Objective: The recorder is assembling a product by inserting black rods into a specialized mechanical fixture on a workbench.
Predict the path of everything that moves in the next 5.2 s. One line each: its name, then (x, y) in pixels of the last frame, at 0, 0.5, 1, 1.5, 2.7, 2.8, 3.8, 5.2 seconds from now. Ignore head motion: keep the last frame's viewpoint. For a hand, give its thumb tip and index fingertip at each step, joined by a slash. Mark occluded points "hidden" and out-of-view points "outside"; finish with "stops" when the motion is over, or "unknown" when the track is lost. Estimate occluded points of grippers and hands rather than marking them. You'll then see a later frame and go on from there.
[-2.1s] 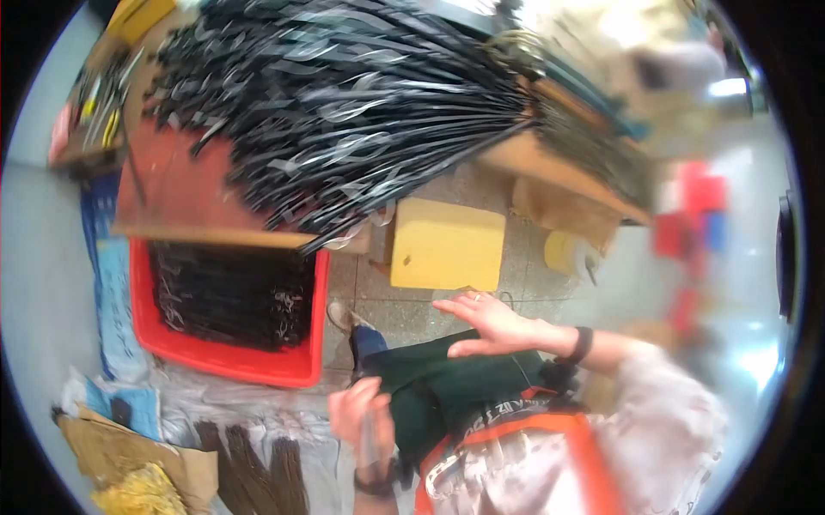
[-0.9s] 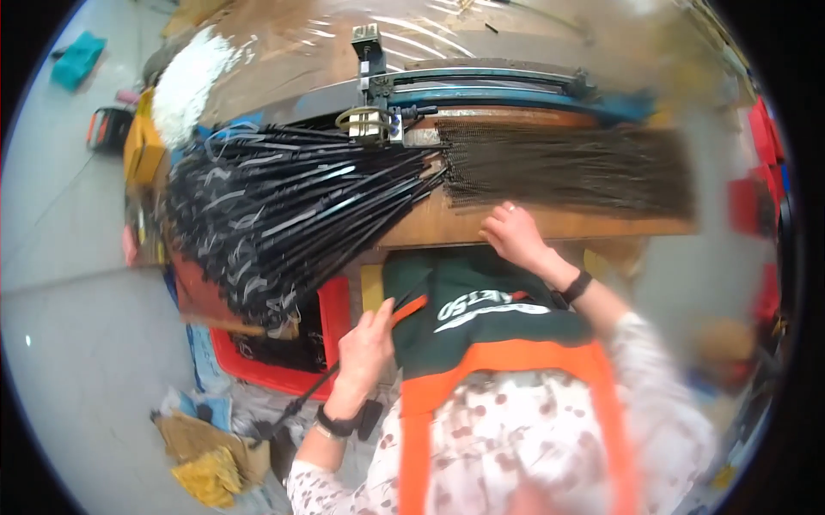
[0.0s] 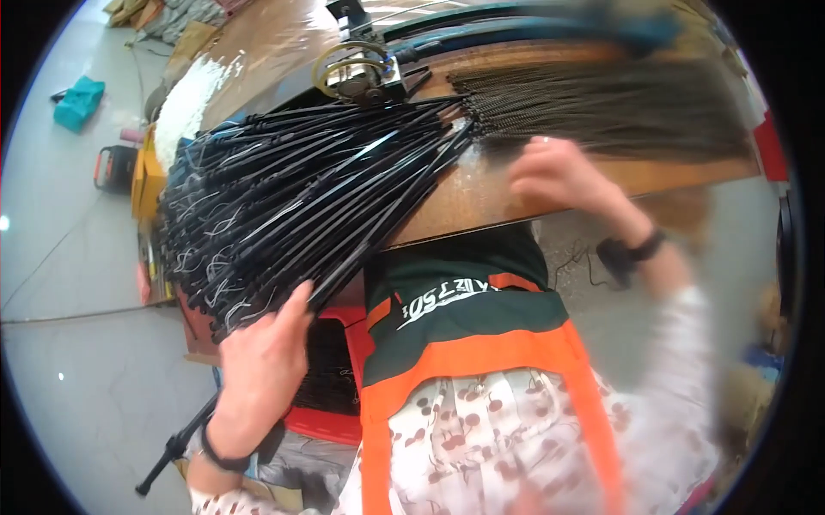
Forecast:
black umbrella shaft rod: (294, 315) (305, 111) (323, 109) (398, 15) (397, 18) (394, 7) (171, 68) (262, 80)
long coil spring: (599, 148) (617, 110) (592, 88) (581, 90) (608, 65) (615, 64) outside (486, 13)
left hand: (307, 318)/(313, 283) (390, 106)/(412, 75) (432, 119)/(438, 105) (425, 43)/(428, 37) (394, 38)/(422, 20) (393, 33)/(422, 15) (185, 67)/(186, 40) (364, 46)/(361, 51)
right hand: (520, 187)/(518, 178) (519, 111)/(515, 106) (535, 97)/(520, 92) (572, 94)/(577, 76) (533, 40)/(540, 5) (539, 36)/(548, 1) (399, 7)/(396, 8) (600, 18)/(601, 19)

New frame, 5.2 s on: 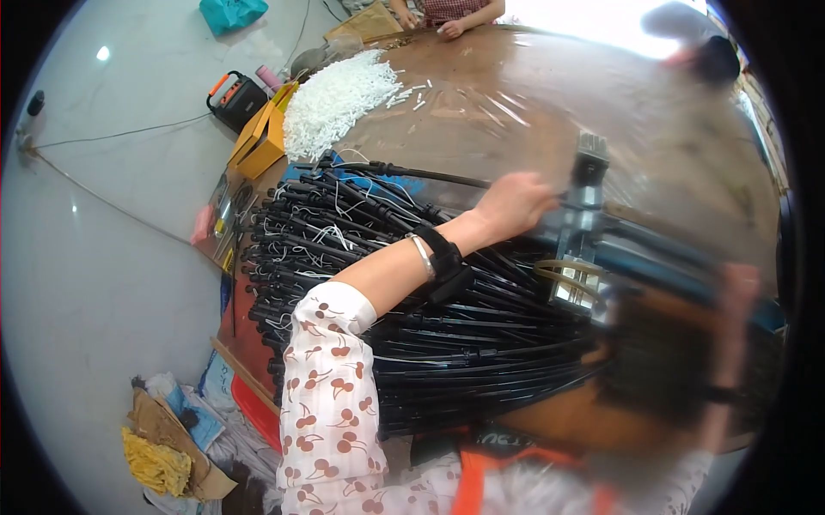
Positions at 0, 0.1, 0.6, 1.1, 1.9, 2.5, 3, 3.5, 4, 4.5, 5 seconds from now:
black umbrella shaft rod: (454, 180) (452, 180) (469, 182) (474, 186) (470, 171) stops
black umbrella shaft rod: hidden hidden hidden hidden hidden (459, 232) (451, 257) (545, 312) (611, 318) (662, 263) (652, 243)
long coil spring: (657, 232) (656, 232) (632, 225) hidden hidden hidden hidden hidden hidden hidden hidden
long coil spring: hidden hidden hidden hidden hidden hidden (680, 368) (685, 398) (709, 383) (730, 352) (730, 320)
left hand: (554, 207)/(547, 205) (552, 207)/(545, 205) (541, 200)/(528, 199) (544, 206)/(531, 204) (495, 232)/(496, 231) (494, 277)/(502, 269) (458, 280)/(478, 271) (558, 342)/(582, 331) (618, 333)/(639, 326) (667, 284)/(681, 277) (662, 270)/(677, 265)
right hand: (730, 273)/(730, 274) (730, 274)/(731, 277) (676, 315)/(678, 303) (626, 307)/(627, 294) (646, 329)/(639, 315) (639, 331)/(637, 331) (611, 357)/(618, 341) (626, 377)/(630, 358) (671, 352)/(696, 329) (707, 321)/(719, 309) (717, 317)/(731, 304)

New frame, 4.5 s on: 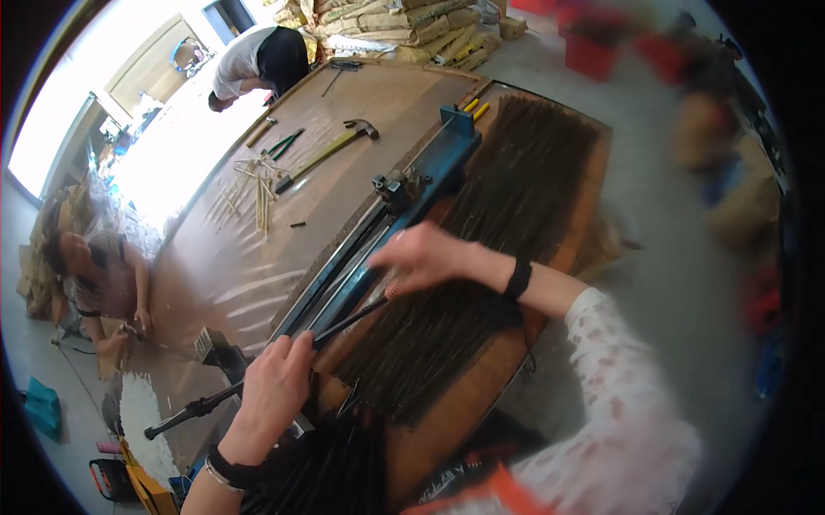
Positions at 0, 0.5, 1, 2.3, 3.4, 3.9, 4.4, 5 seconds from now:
black umbrella shaft rod: (271, 366) (256, 368) (232, 406) (189, 488) (213, 453) (229, 416) (231, 418) (231, 425)
long coil spring: (432, 251) (396, 247) (349, 311) (150, 356) (252, 360) (294, 313) (283, 331) hidden
left hand: (297, 359)/(297, 340) (286, 357)/(287, 339) (240, 409)/(238, 393) (178, 497)/(167, 485) (199, 464)/(195, 453) (236, 398)/(235, 401) stops
right hand: (391, 275)/(386, 255) (401, 250)/(393, 229) (337, 345)/(314, 327) (236, 385)/(235, 378) (319, 263)/(320, 268) (377, 211)/(377, 211) (359, 295)/(334, 294) (324, 378)/(313, 371)

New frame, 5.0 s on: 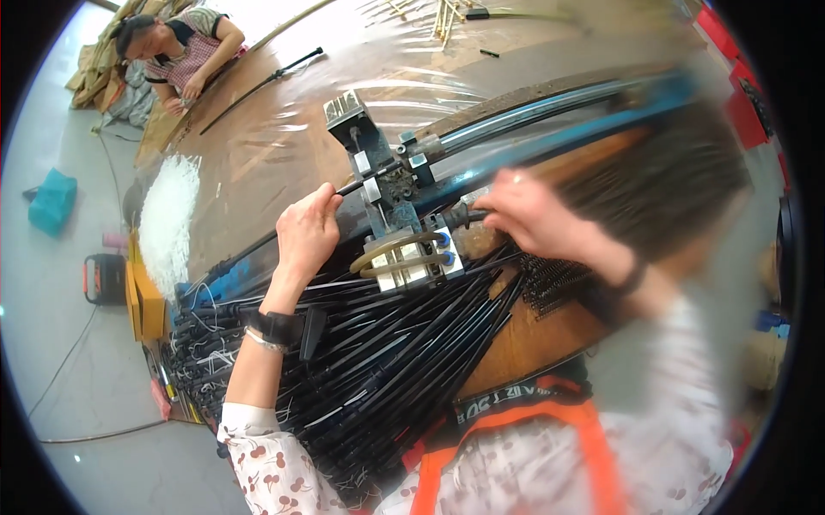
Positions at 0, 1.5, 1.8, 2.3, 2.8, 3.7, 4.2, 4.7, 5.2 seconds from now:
black umbrella shaft rod: (284, 232) (270, 194) stops
black umbrella shaft rod: hidden (371, 331) (375, 328) (332, 312) (315, 307) (246, 323) (230, 325) (236, 319) (233, 312)
long coil spring: hidden (603, 249) (607, 256) (585, 252) (591, 229) hidden hidden hidden hidden
left hand: (338, 195)/(329, 202) (423, 321)/(423, 308) (455, 315)/(454, 304) (458, 298)/(459, 264) (419, 296)/(432, 271) (282, 315)/(291, 294) (259, 313)/(261, 299) (266, 310)/(269, 295) (269, 303)/(275, 290)
right hand: (486, 213)/(479, 198) (524, 287)/(521, 268) (535, 291)/(530, 269) (552, 267)/(554, 251) (515, 256)/(520, 246) (439, 271)/(410, 248) (400, 250)/(356, 235) (392, 251)/(349, 242) (397, 272)/(354, 265)

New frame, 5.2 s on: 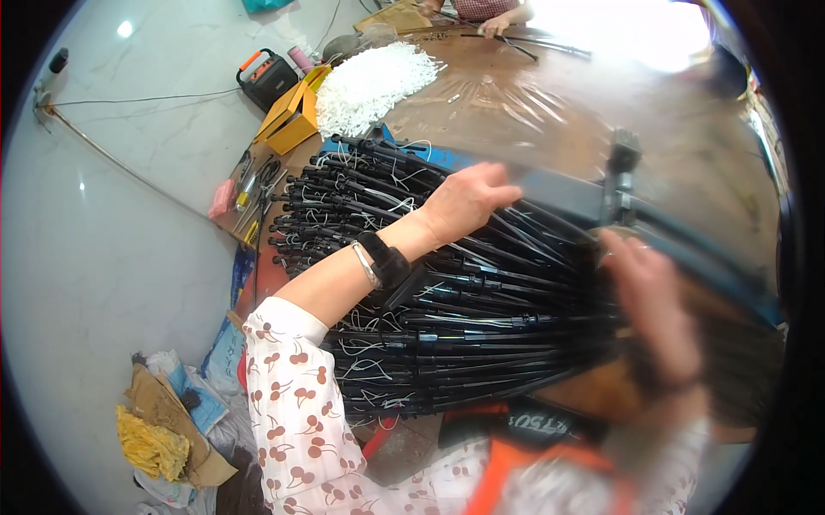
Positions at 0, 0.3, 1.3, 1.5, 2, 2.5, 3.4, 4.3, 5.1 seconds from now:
black umbrella shaft rod: (458, 180) (473, 172) (636, 198) (637, 212) (638, 212) (604, 218) (439, 163) (524, 164) (534, 178)
long coil spring: hidden hidden (713, 311) (696, 343) (706, 324) (695, 306) (634, 101) (696, 249) (673, 240)
left hand: (494, 202)/(516, 198) (534, 211)/(555, 206) (625, 218)/(645, 216) (624, 236)/(645, 240) (621, 223)/(642, 224) (592, 227)/(616, 221) (450, 164)/(459, 147) (566, 193)/(570, 189) (591, 203)/(578, 202)
right hand: (614, 260)/(608, 230) (625, 271)/(624, 237) (712, 295)/(719, 291) (696, 310)/(702, 288) (680, 302)/(700, 283) (670, 294)/(692, 269) (616, 190)/(614, 185) (737, 276)/(737, 277) (705, 299)/(709, 281)

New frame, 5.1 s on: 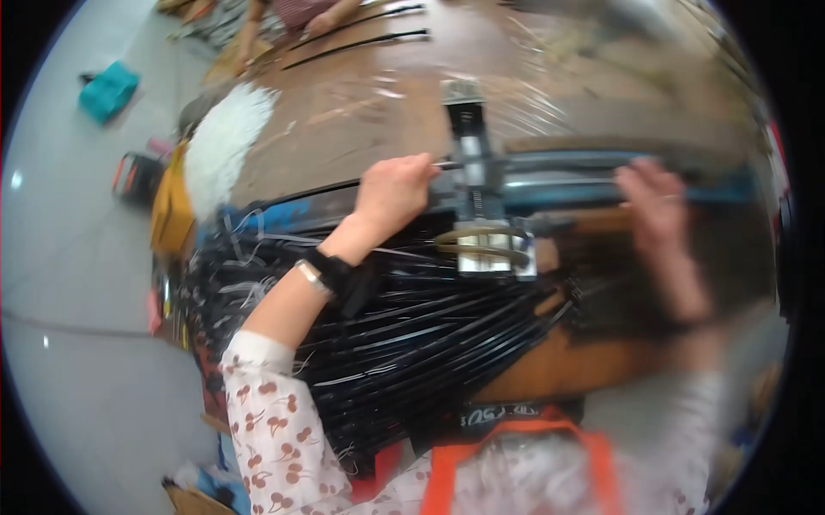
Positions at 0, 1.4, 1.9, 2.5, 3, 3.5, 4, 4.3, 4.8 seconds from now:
black umbrella shaft rod: (346, 185) (375, 177) (375, 177) hidden hidden hidden hidden hidden hidden
black umbrella shaft rod: hidden (383, 274) (433, 308) (509, 280) (594, 209) (601, 201) (581, 209) (556, 203) (566, 201)
long coil spring: hidden (657, 280) (660, 289) (674, 293) (712, 268) (717, 259) (695, 243) (719, 239) (699, 234)
left hand: (438, 168)/(424, 173) (407, 257)/(413, 254) (464, 317)/(486, 296) (552, 288)/(574, 273) (618, 224)/(636, 212) (616, 220)/(640, 206) (598, 226)/(617, 214) (582, 219)/(603, 208) (588, 229)/(612, 214)
right hand: (636, 203)/(631, 183) (607, 296)/(611, 291) (579, 296)/(579, 283) (618, 290)/(634, 254) (684, 241)/(694, 212) (733, 234)/(738, 237) (702, 222)/(705, 215) (737, 225)/(736, 232) (692, 232)/(697, 217)

